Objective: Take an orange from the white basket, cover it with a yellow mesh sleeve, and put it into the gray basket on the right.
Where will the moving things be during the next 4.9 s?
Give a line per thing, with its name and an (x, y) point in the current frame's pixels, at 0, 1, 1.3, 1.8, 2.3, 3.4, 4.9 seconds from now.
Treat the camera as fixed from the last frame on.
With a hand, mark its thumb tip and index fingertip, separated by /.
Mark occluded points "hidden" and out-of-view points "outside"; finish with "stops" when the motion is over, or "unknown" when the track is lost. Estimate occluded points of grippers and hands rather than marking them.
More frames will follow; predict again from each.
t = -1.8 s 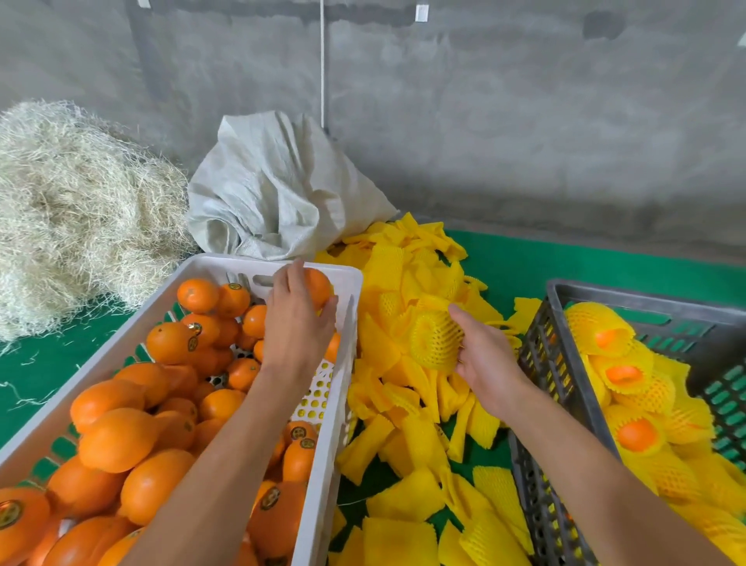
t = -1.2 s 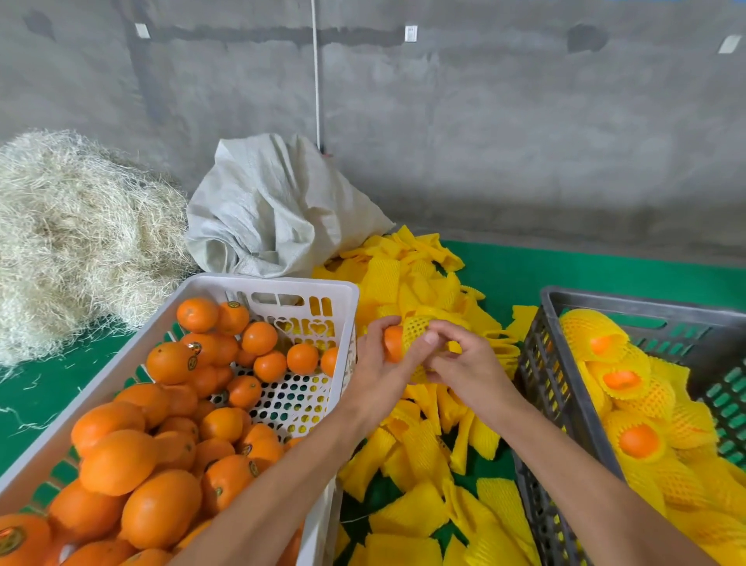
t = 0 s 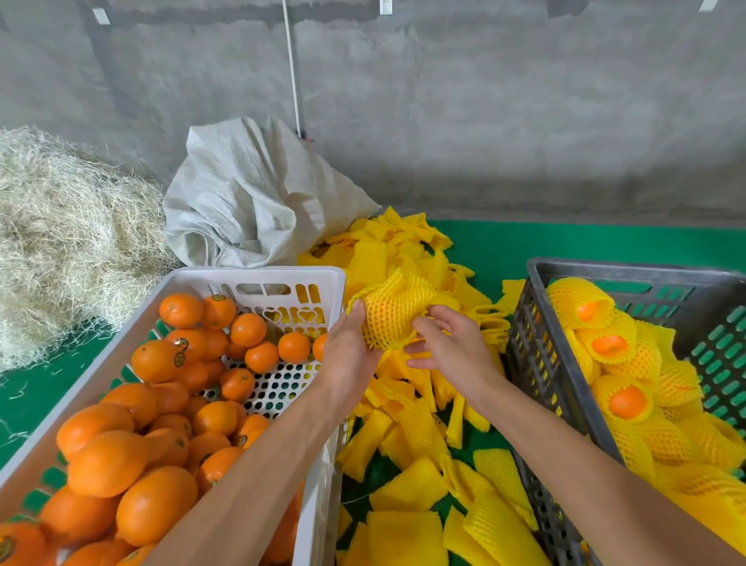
orange: (392, 315) (393, 302) (391, 303) (394, 311) (401, 320) (426, 306) outside
yellow mesh sleeve: (394, 310) (386, 293) (385, 296) (392, 308) (403, 314) (419, 305) (700, 432)
left hand: (361, 308)/(368, 305) (375, 308)/(389, 303) (371, 309)/(387, 304) (373, 313)/(389, 308) (383, 305)/(402, 304) (396, 308)/(400, 301) (415, 393)/(413, 388)
right hand: (414, 319)/(407, 318) (422, 297)/(409, 301) (423, 296)/(404, 297) (423, 307)/(404, 306) (433, 286)/(422, 290) (403, 328)/(441, 277) (440, 439)/(416, 397)

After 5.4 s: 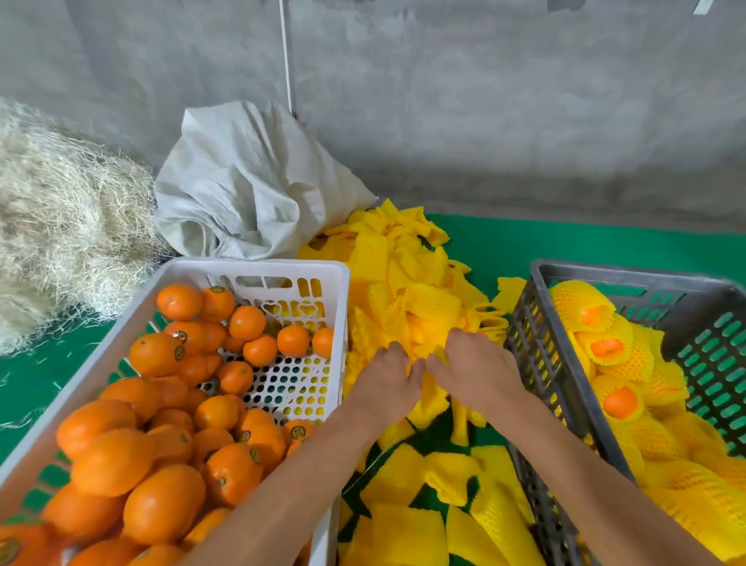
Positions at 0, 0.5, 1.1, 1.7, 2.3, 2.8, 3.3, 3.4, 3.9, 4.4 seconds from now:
orange: hidden hidden hidden hidden hidden (306, 459) (293, 338) (311, 319) (422, 324) (422, 340)
yellow mesh sleeve: (427, 394) (415, 327) (431, 329) (434, 338) (428, 332) (427, 339) (424, 343) (423, 343) (442, 351) (440, 362)
left hand: (421, 357)/(409, 362) (420, 313)/(436, 319) (414, 331)/(429, 328) (414, 307)/(439, 318) (371, 296)/(378, 298) (323, 468)/(321, 431) (315, 335)/(285, 327) (329, 313)/(306, 303) (420, 317)/(424, 315) (438, 337)/(406, 336)
right hand: (426, 350)/(449, 357) (424, 319)/(419, 320) (446, 326)/(435, 325) (444, 297)/(430, 311) (437, 302)/(421, 304) (430, 310)/(422, 313) (428, 310)/(421, 315) (426, 310)/(419, 316) (443, 291)/(425, 306) (439, 304)/(438, 325)

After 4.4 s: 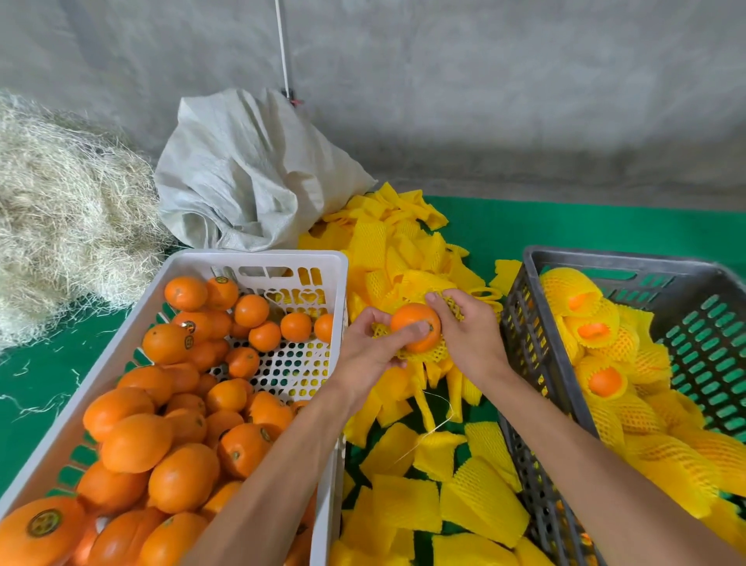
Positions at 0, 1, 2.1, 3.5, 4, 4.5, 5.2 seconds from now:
orange: (415, 328) (395, 337) (441, 302) (441, 302) (515, 296) (648, 411) (648, 411)
yellow mesh sleeve: (432, 348) (396, 326) (446, 298) (446, 298) (518, 293) (648, 411) (648, 411)
yellow mesh sleeve: hidden hidden hidden hidden hidden (444, 384) (433, 321)
left hand: (429, 326)/(400, 325) (404, 330)/(385, 309) (420, 340)/(413, 314) (417, 364)/(412, 331) (542, 318)/(492, 277) (490, 325)/(475, 316) (434, 337)/(432, 289)
right hand: (431, 294)/(430, 313) (397, 324)/(402, 315) (507, 286)/(497, 282) (450, 379)/(452, 374) (449, 371)/(451, 359) (464, 391)/(465, 372) (434, 301)/(435, 313)

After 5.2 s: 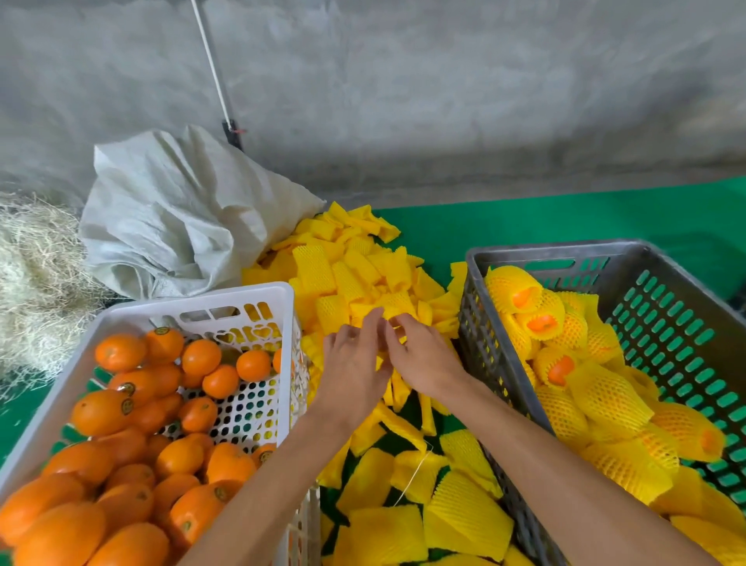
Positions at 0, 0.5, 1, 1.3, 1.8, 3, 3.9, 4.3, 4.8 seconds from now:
orange: hidden hidden hidden hidden (277, 470) (385, 340) (369, 366) (352, 334) (376, 316)
yellow mesh sleeve: (386, 340) (366, 328) (388, 339) (396, 328) (392, 339) (407, 350) (367, 349) (351, 334) (370, 316)
left hand: (390, 356)/(380, 308) (356, 340)/(349, 343) (353, 323)/(374, 325) (298, 312)/(308, 312) (282, 479)/(276, 446) (375, 341)/(385, 332) (368, 348)/(354, 380) (341, 336)/(339, 337) (355, 331)/(359, 330)
right hand: (383, 320)/(388, 331) (378, 322)/(368, 328) (391, 304)/(390, 312) (402, 298)/(398, 305) (391, 304)/(390, 311) (394, 296)/(381, 314) (349, 335)/(361, 336) (349, 342)/(366, 300) (357, 329)/(383, 293)

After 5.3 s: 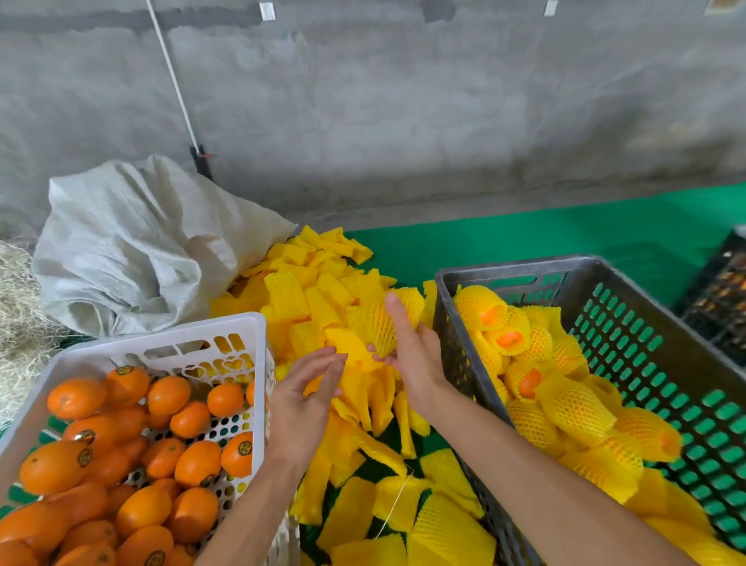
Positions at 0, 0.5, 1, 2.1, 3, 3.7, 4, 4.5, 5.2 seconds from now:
orange: (390, 323) (515, 413) stops
yellow mesh sleeve: (390, 321) (524, 416) stops
orange: (240, 454) (240, 454) hidden (227, 381) (296, 373) (303, 374) (300, 372) (320, 382) (343, 366)
yellow mesh sleeve: hidden hidden hidden (367, 437) (319, 365) (336, 351) (345, 348) (356, 356) (370, 371)
left hand: (336, 365)/(345, 357) (340, 372)/(348, 369) (265, 357)/(269, 350) (262, 382)/(207, 364) (315, 351)/(309, 344) (329, 357)/(311, 345) (323, 363)/(310, 346) (320, 353)/(327, 348) (335, 357)/(346, 345)
right hand: (393, 296)/(385, 309) (439, 286)/(424, 288) (362, 460)/(346, 416) (372, 460)/(368, 432) (317, 379)/(323, 357) (336, 359)/(329, 355) (357, 347)/(349, 336) (367, 321)/(364, 328) (357, 325)/(354, 333)

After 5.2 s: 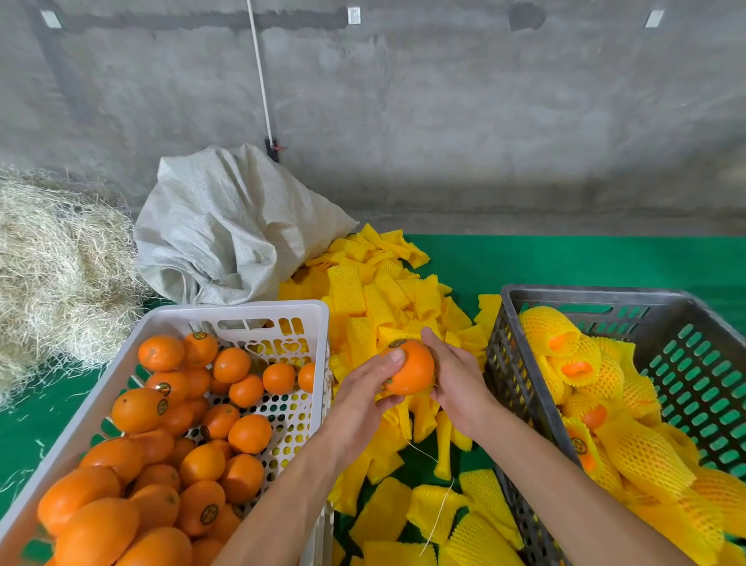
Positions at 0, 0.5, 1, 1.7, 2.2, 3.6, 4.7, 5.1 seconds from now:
orange: (409, 366) (403, 381) (391, 399) (369, 352) (376, 346) (603, 406) stops
yellow mesh sleeve: (429, 376) (425, 354) (387, 378) (367, 352) (370, 346) (605, 406) stops
yellow mesh sleeve: (436, 511) (436, 511) (436, 511) (436, 511) (436, 511) (436, 511) (426, 518) (401, 444)
left hand: (404, 356)/(409, 347) (424, 372)/(389, 379) (389, 378)/(388, 385) (360, 375)/(375, 353) (383, 363)/(381, 363) (406, 383)/(415, 370) (395, 460)/(379, 447) (383, 408)/(374, 410)
right hand: (421, 329)/(416, 335) (419, 333)/(422, 340) (376, 373)/(385, 367) (371, 386)/(396, 359) (398, 368)/(411, 384) (495, 305)/(491, 302) (430, 539)/(433, 502) (406, 425)/(407, 424)

